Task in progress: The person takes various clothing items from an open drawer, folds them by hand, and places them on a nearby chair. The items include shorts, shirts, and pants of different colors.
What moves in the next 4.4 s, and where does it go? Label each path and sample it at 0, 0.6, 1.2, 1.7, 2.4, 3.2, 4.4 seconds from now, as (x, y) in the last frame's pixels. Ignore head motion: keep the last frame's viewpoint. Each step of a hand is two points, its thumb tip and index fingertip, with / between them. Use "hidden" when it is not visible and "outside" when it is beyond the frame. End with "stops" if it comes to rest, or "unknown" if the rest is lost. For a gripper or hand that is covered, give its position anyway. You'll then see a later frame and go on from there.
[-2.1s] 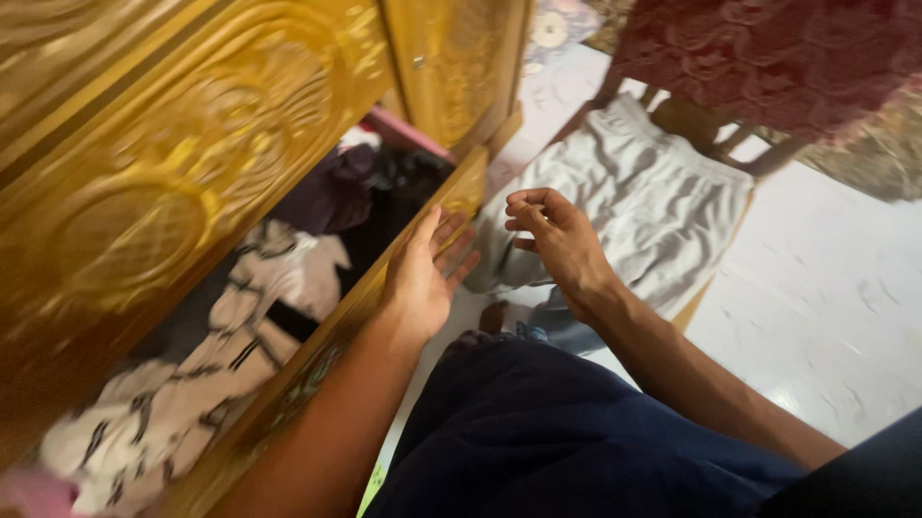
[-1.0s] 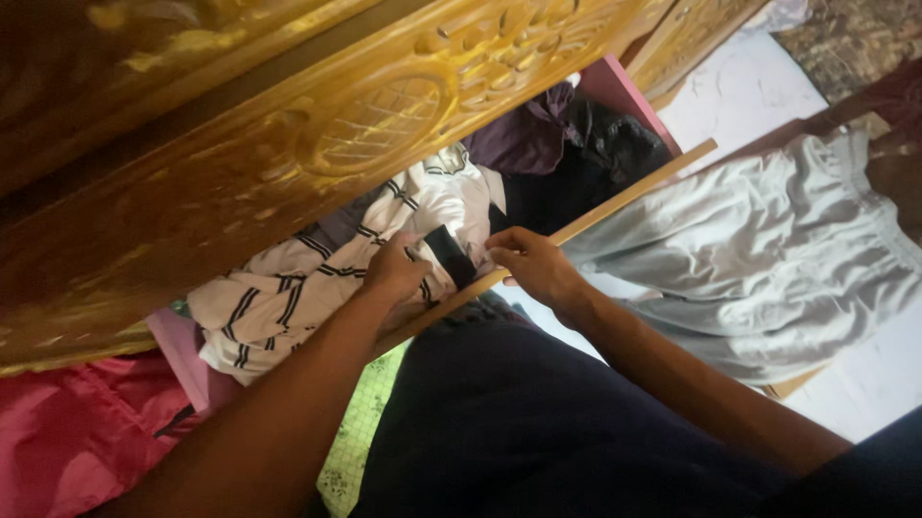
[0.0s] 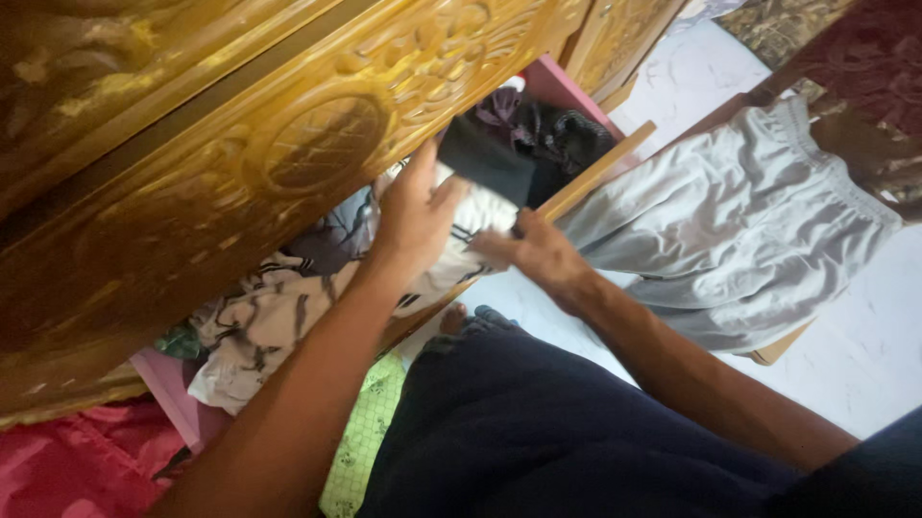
cream striped polo shirt: (367, 281) (601, 262) (853, 301) (885, 314) (776, 312) (707, 291) (731, 275)
left hand: (460, 177)/(448, 128) (798, 182)/(802, 137) outside outside (835, 204)/(832, 199) (834, 200)/(826, 209) (840, 139)/(826, 132)
right hand: (477, 244)/(479, 233) (750, 274)/(706, 257) outside outside outside (867, 360)/(840, 355) outside

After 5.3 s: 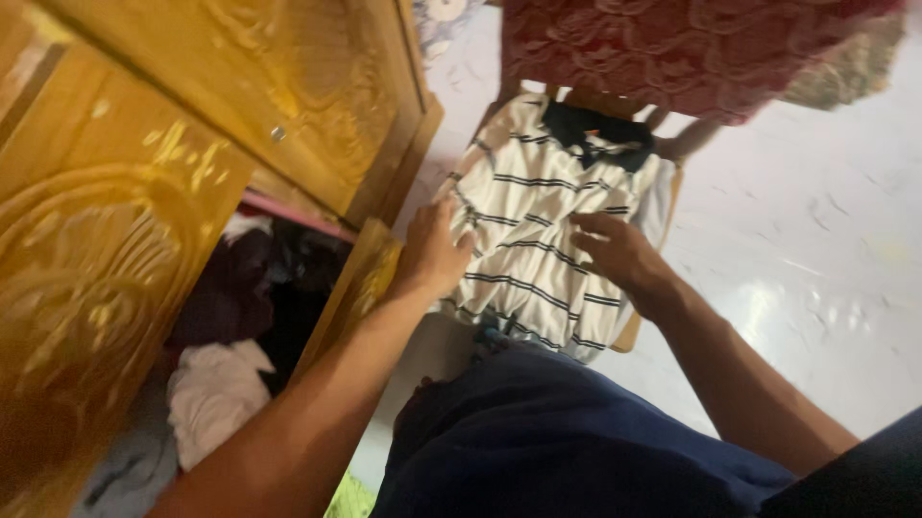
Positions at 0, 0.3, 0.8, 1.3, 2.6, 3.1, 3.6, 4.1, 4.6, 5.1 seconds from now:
white shirt with black collar: (219, 396) (219, 396) (219, 396) (219, 396) (204, 391) (180, 406) (144, 410) (225, 347) (422, 340) (448, 349)
left hand: (468, 231)/(452, 195) (405, 291)/(385, 268) (254, 418)/(241, 400) (182, 492)/(170, 472) (217, 421)/(199, 411) (192, 432)/(179, 419) (85, 425)/(88, 396) (189, 438)/(80, 363) (322, 356)/(325, 328) (441, 297)/(459, 298)
right hand: (581, 248)/(571, 220) (471, 271)/(463, 256) (322, 363)/(322, 346) (228, 431)/(234, 413) (191, 441)/(198, 429) (193, 442)/(197, 424) (153, 438)/(150, 389) (223, 359)/(204, 340) (483, 321)/(454, 308) (554, 350)/(552, 301)

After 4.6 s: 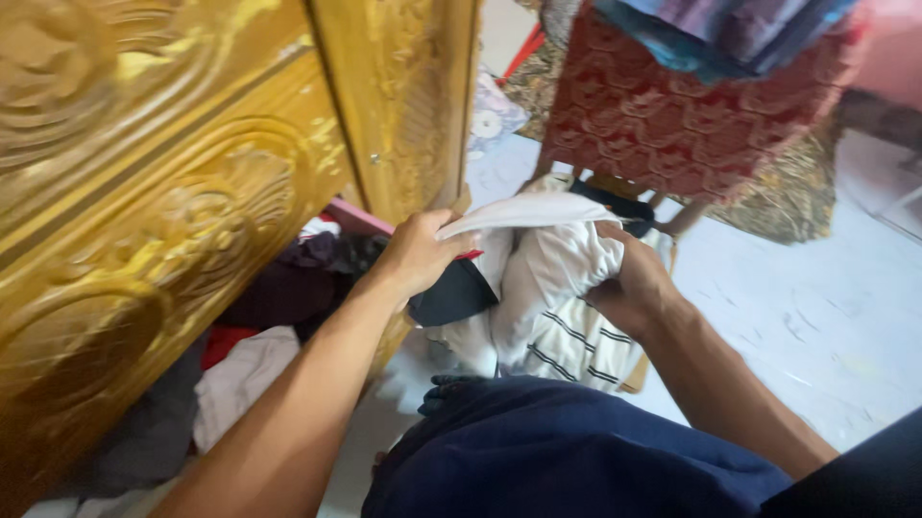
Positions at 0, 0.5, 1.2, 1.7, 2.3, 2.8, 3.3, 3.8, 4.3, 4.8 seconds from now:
white shirt with black collar: (526, 266) (537, 282) (583, 269) (561, 288) (548, 306) (592, 312) (589, 290) (576, 269) stops
left hand: (474, 240)/(470, 232) (561, 211)/(567, 223) (632, 181)/(633, 196) (518, 253)/(516, 246) (565, 293)/(557, 278) (580, 287)/(589, 291) (537, 268)/(528, 242) (492, 307)/(483, 296) (353, 425)/(345, 412) outside
right hand: (592, 227)/(568, 223) (633, 268)/(626, 248) (624, 295)/(614, 290) (647, 269)/(632, 276) (620, 313)/(590, 307) (653, 342)/(611, 340) (669, 321)/(677, 309) (581, 303)/(564, 298) (461, 362)/(452, 360) (286, 436)/(284, 435)

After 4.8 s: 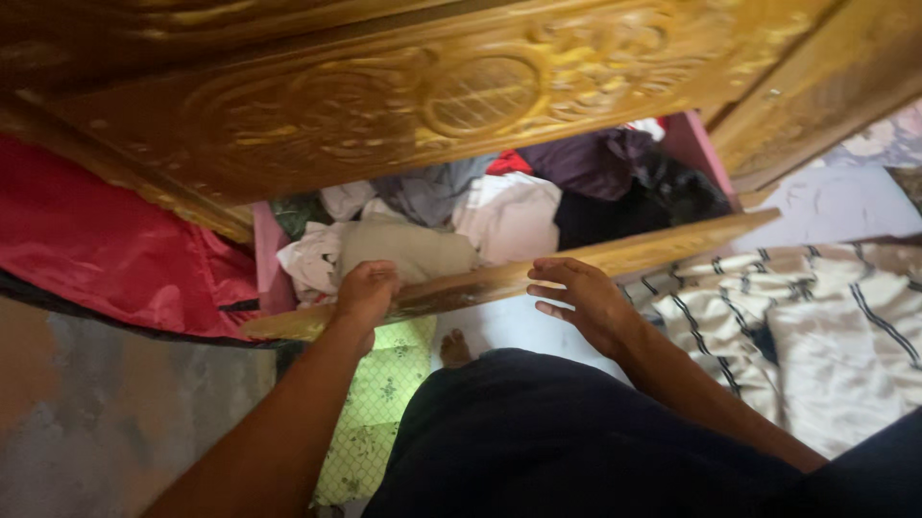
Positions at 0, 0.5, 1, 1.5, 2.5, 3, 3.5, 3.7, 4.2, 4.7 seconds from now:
folded pale green garment: (408, 252) (408, 252) (395, 235) (389, 237) (546, 297) (694, 387) (790, 423) (840, 410) outside outside
left hand: (397, 282)/(396, 268) (344, 263)/(340, 251) (325, 250)/(325, 236) (339, 237)/(335, 228) (549, 220)/(564, 231) (677, 261)/(708, 308) (796, 328)/(743, 342) outside/(889, 391) outside outside
right hand: (550, 269)/(537, 267) (452, 233)/(455, 225) (427, 247)/(429, 199) (397, 246)/(396, 219) (627, 293)/(647, 270) (800, 424)/(774, 413) outside/(896, 467) outside outside outside

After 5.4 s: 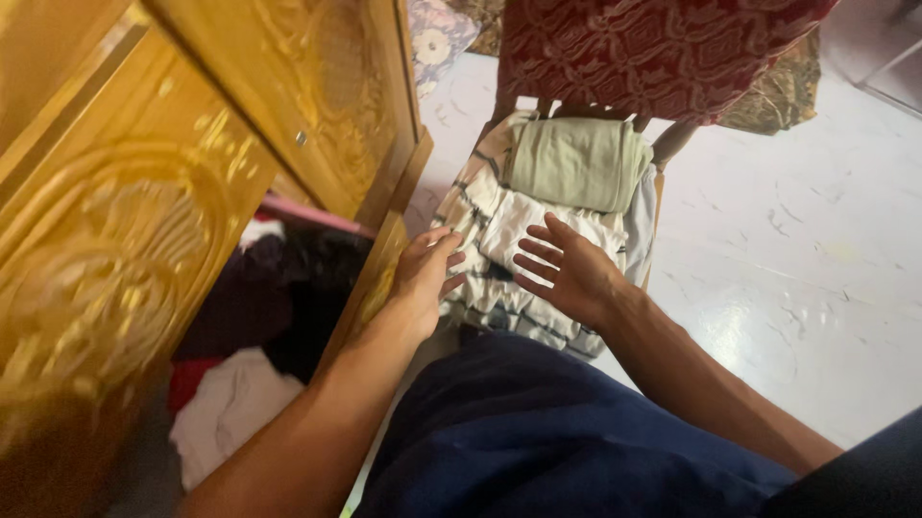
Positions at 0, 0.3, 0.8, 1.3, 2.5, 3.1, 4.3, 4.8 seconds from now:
dark gray shorts: (141, 468) (141, 468) (141, 468) (141, 468) (142, 481) (131, 503) (282, 483) (287, 514)
left hand: (455, 241)/(452, 232) (383, 337)/(385, 323) (194, 514)/(197, 496) outside outside outside outside/(281, 493) outside
right hand: (553, 219)/(529, 232) (476, 299)/(456, 306) (279, 438)/(280, 437) (121, 517)/(136, 511) outside outside (253, 466)/(271, 453) (291, 483)/(294, 476)

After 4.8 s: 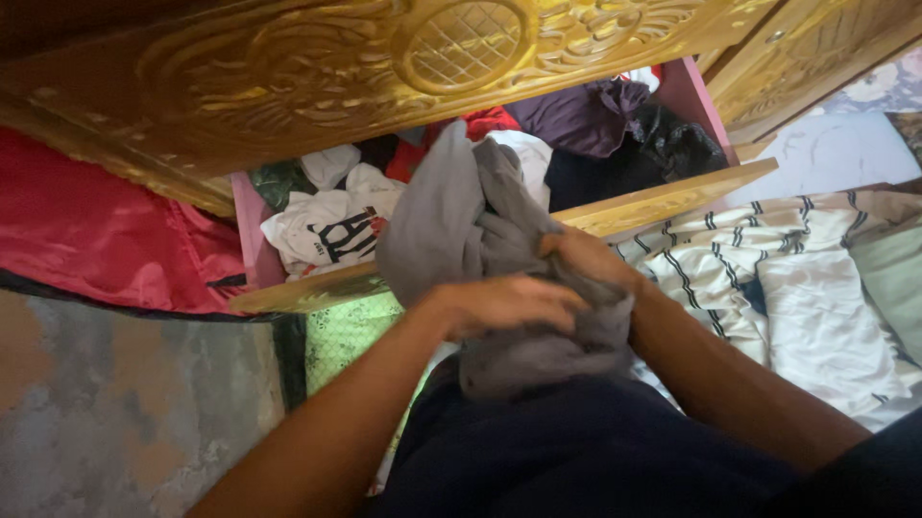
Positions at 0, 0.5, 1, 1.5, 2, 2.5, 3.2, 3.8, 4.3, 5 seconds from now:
dark gray shorts: (490, 266) (537, 276) (604, 256) (673, 306) (717, 346) (771, 354) outside (921, 422) outside (911, 381)
left hand: (559, 313)/(579, 307) (458, 198)/(428, 200) (582, 260)/(606, 264) (682, 230)/(678, 227) (767, 256)/(762, 235) (876, 217)/(859, 177) outside outside outside outside
right hand: (544, 248)/(533, 248) (631, 283)/(612, 280) (681, 286)/(651, 287) (862, 381)/(811, 324) (885, 431)/(862, 402) outside/(913, 453) outside outside outside outside

